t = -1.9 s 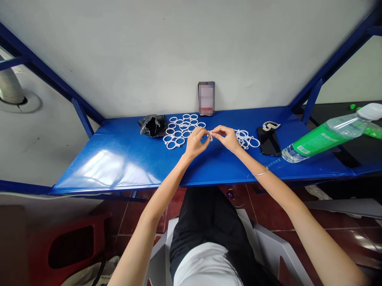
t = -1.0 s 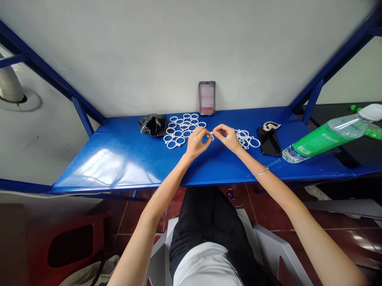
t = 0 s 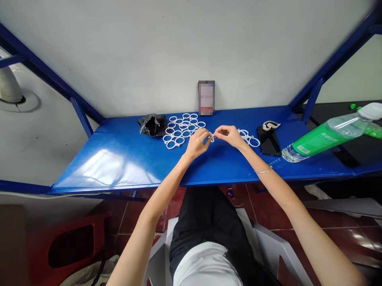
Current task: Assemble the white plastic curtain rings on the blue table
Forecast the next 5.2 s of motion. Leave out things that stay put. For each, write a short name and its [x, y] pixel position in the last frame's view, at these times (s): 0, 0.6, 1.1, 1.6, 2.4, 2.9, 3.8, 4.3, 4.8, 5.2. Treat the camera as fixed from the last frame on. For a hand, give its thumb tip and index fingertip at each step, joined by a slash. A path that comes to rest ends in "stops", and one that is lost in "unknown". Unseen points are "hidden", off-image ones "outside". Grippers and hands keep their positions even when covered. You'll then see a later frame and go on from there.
white plastic curtain ring: [211, 137] [211, 138] [212, 139] [211, 140] [211, 137] [210, 136] [206, 131] [206, 134] stops
left hand: [212, 136]/[211, 138] [212, 136]/[211, 138] [213, 137]/[211, 138] [211, 138]/[210, 139] [212, 140]/[212, 133] [212, 140]/[212, 131] [208, 136]/[208, 126] [210, 138]/[209, 128] stops

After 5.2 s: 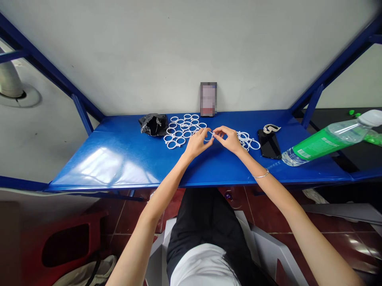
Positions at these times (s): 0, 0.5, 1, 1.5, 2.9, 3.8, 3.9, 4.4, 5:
left hand: [212, 138]/[211, 131] [213, 139]/[212, 133] [213, 140]/[212, 134] [213, 140]/[212, 134] [213, 138]/[210, 128] [221, 143]/[216, 137] [221, 144]/[216, 138] [219, 141]/[216, 132] [219, 141]/[216, 133]

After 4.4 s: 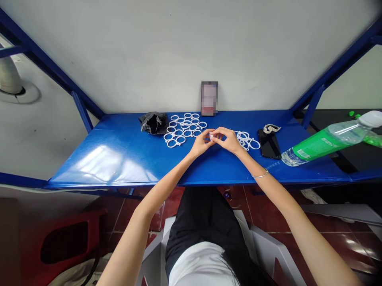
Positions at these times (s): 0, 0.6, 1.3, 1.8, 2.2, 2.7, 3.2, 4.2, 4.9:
left hand: [219, 140]/[216, 132] [219, 141]/[216, 132] [219, 141]/[216, 132] [218, 138]/[214, 129] [216, 134]/[210, 126] [212, 135]/[213, 125] [214, 134]/[210, 123] [214, 136]/[210, 127] [216, 137]/[208, 131]
right hand: [211, 138]/[211, 137] [211, 137]/[211, 138] [211, 136]/[213, 139] [212, 133]/[213, 135] [213, 133]/[212, 131] stops

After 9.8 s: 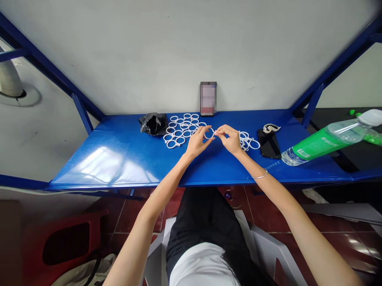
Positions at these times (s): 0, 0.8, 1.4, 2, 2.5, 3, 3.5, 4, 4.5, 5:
left hand: [214, 137]/[212, 127] [214, 136]/[211, 127] [213, 136]/[210, 126] [214, 137]/[211, 127] [215, 141]/[211, 132] [214, 142]/[210, 135] [209, 142]/[208, 134] stops
right hand: [215, 132]/[217, 137] [214, 132]/[215, 134] [214, 132]/[214, 133] [215, 132]/[216, 136] [213, 133]/[215, 137] [211, 137]/[212, 138] stops

